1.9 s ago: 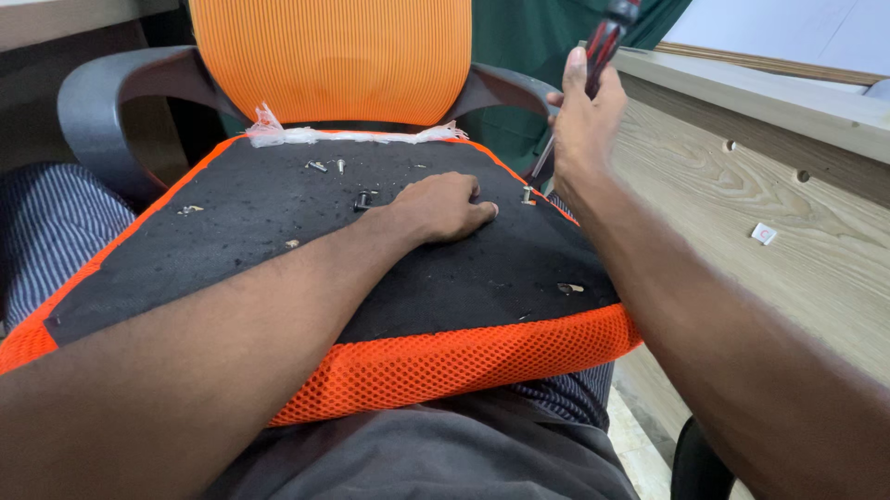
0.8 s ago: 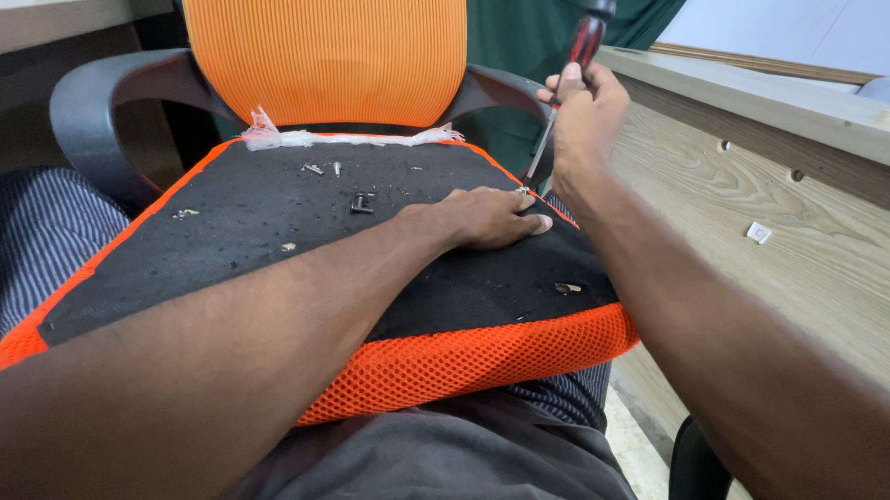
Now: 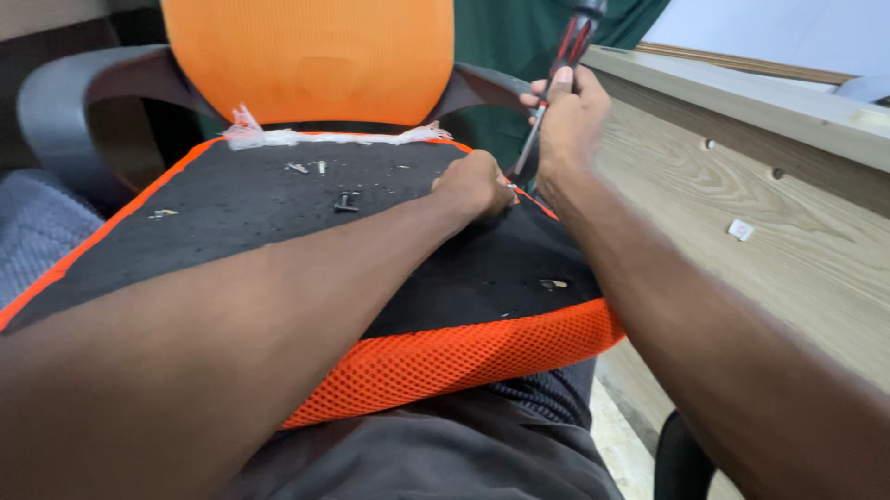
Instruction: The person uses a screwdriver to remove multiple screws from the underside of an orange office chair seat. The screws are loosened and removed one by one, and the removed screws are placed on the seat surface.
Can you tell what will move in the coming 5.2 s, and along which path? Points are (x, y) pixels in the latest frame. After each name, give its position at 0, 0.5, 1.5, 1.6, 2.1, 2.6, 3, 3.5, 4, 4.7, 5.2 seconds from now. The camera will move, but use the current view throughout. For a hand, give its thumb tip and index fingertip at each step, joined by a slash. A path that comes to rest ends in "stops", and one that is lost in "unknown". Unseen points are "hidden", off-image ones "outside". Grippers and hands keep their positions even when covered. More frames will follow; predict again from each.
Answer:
red and black screwdriver: (556, 76) (548, 73) (525, 74) (527, 75) (523, 74) (513, 83) (541, 76) (534, 84) (540, 80) (555, 82) (544, 85)
orange seat cushion with black underside: (320, 267) (320, 267) (343, 270) (341, 272) (339, 274) (342, 271) (360, 272) (343, 260) stops
left hand: (514, 201)/(498, 193) (514, 186)/(506, 176) (290, 184)/(260, 171) (273, 182)/(232, 169) (224, 173)/(179, 158) (208, 177)/(177, 202) (196, 176)/(146, 195) (515, 220)/(495, 199) (516, 200)/(506, 189) (516, 199)/(511, 190) (513, 202)/(502, 192)
right hand: (562, 67)/(547, 69) (541, 63)/(535, 68) (517, 69)/(515, 69) (518, 68)/(516, 69) (515, 69)/(513, 69) (506, 83)/(504, 92) (531, 77)/(528, 87) (523, 85)/(519, 100) (532, 89)/(524, 84) (556, 85)/(547, 80) (541, 82)/(539, 72)

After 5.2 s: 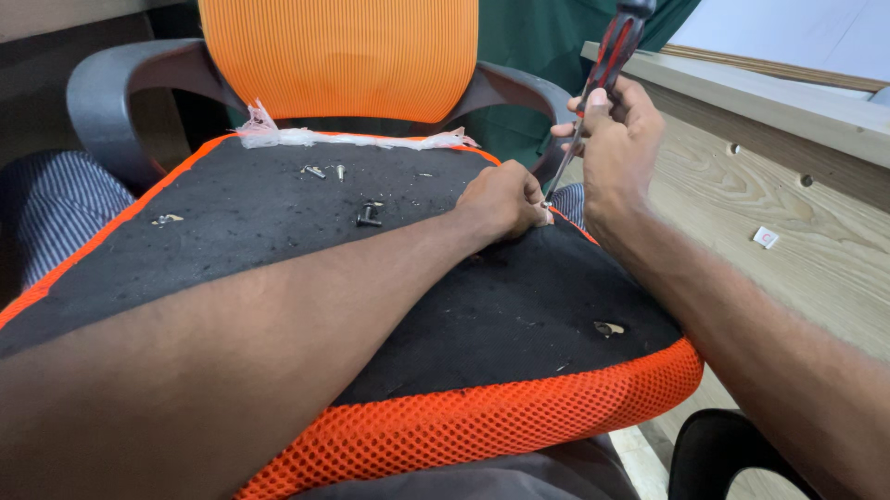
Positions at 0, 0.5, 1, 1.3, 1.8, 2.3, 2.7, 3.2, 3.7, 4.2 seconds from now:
right hand: (593, 91)/(589, 80) (595, 92)/(589, 92) (579, 94)/(581, 86) (584, 84)/(583, 85) (578, 84)/(570, 91) (593, 94)/(608, 95) (577, 94)/(588, 93) (587, 90)/(584, 97) (592, 87)/(581, 100) (593, 86)/(581, 110)

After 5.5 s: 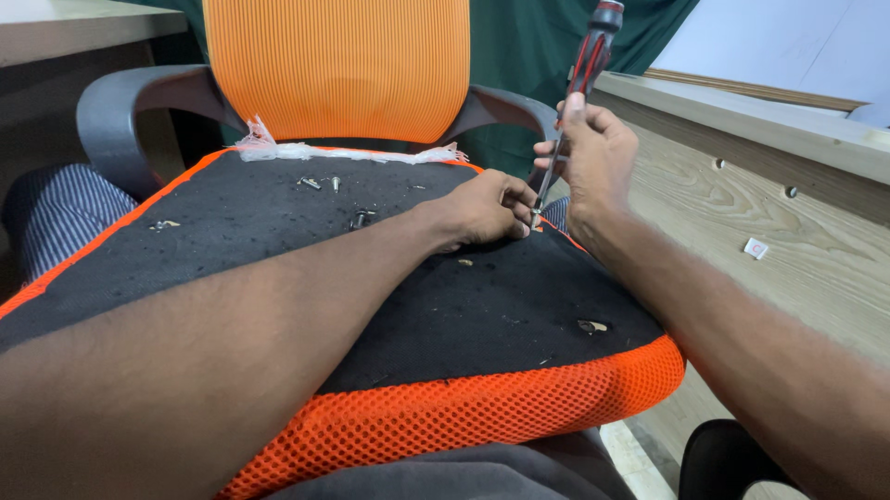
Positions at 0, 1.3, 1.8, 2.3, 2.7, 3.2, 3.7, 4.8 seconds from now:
red and black screwdriver: (576, 103) (589, 105) (595, 106) (594, 101) stops
right hand: (577, 95)/(557, 110) (582, 98)/(566, 106) (583, 94)/(590, 107) (591, 96)/(596, 88) (588, 99)/(581, 100) (580, 97)/(575, 90) (585, 98)/(578, 90) (571, 102)/(575, 100)

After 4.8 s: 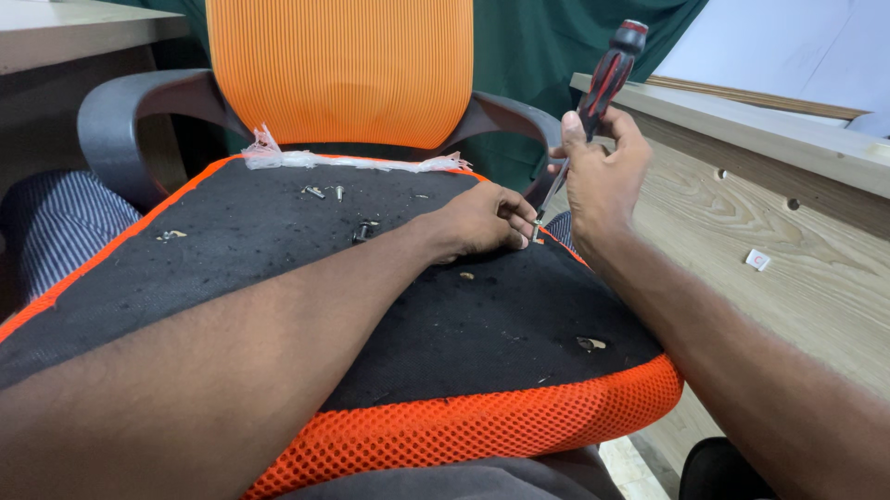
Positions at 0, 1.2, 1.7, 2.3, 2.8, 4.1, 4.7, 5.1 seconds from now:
red and black screwdriver: (588, 117) (586, 114) (595, 119) (595, 118) (592, 113) (599, 118) (608, 129) (587, 140)
long silver screw: (535, 232) (535, 232) (536, 231) (536, 231) (537, 229) (535, 229) (527, 223) (495, 206)
left hand: (522, 245)/(535, 226) (521, 244)/(534, 224) (521, 245)/(533, 224) (515, 245)/(533, 219) (516, 245)/(545, 235) (541, 253)/(548, 238) (531, 237)/(538, 230) (490, 204)/(500, 196)
right hand: (572, 118)/(576, 115) (574, 115)/(576, 113) (574, 116)/(581, 121) (588, 113)/(581, 111) (589, 111)/(576, 112) (591, 120)/(587, 114) (602, 132)/(602, 124) (569, 135)/(591, 122)

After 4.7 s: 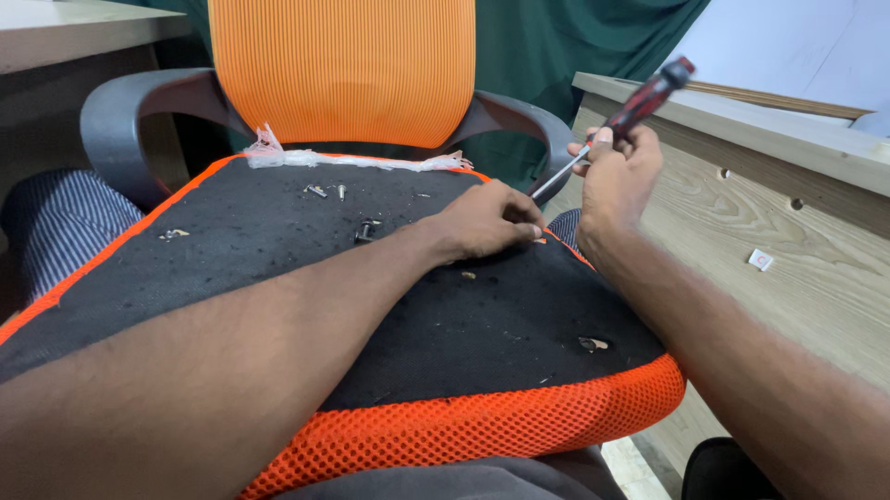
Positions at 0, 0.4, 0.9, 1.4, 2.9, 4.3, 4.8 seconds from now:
red and black screwdriver: (612, 128) (591, 139) (571, 139) (558, 138) (589, 147) (584, 141) (392, 114)
long silver screw: (530, 222) (498, 205) hidden hidden hidden (491, 249) (484, 240)
black bolt: (366, 229) (366, 229) hidden hidden hidden (478, 233) hidden
black bolt: (362, 239) hidden hidden hidden hidden (495, 255) (492, 255)
left hand: (535, 235)/(541, 229) (493, 202)/(503, 195) (455, 239)/(468, 238) (415, 234)/(410, 233) (386, 237)/(400, 237) (490, 260)/(481, 228) (236, 235)/(242, 215)
right hand: (606, 130)/(606, 122) (573, 133)/(595, 121) (548, 140)/(565, 128) (544, 128)/(556, 122) (576, 127)/(586, 138) (571, 119)/(585, 131) (370, 107)/(392, 102)

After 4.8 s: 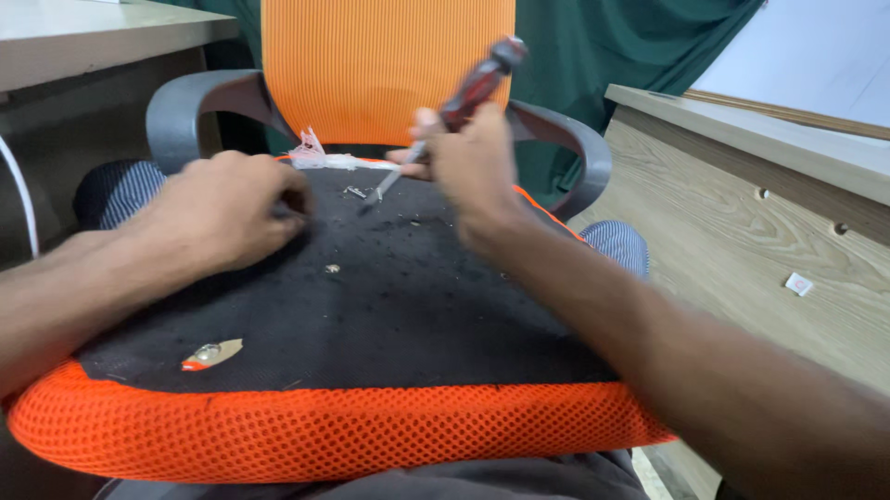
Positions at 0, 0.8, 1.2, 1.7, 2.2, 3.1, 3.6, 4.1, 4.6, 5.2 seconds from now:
red and black screwdriver: (445, 119) (334, 120) (302, 118) (294, 125) (274, 113) (235, 95) (230, 91) (195, 86) (234, 94) (243, 96)
long silver screw: (527, 244) (517, 229) stops
left hand: (294, 226)/(298, 208) (225, 227)/(220, 225) (231, 221)/(221, 225) (205, 227)/(225, 222) (239, 224)/(240, 211) (235, 203)/(239, 207) (236, 205)/(235, 208) (223, 210)/(223, 202) (228, 192)/(253, 186) (233, 190)/(256, 191)
right hand: (426, 111)/(446, 108) (306, 112)/(331, 115) (272, 107)/(305, 119) (264, 118)/(297, 110) (232, 118)/(277, 120) (211, 108)/(233, 137) (193, 92)/(220, 99) (174, 86)/(173, 84) (208, 106)/(226, 117) (214, 107)/(224, 128)

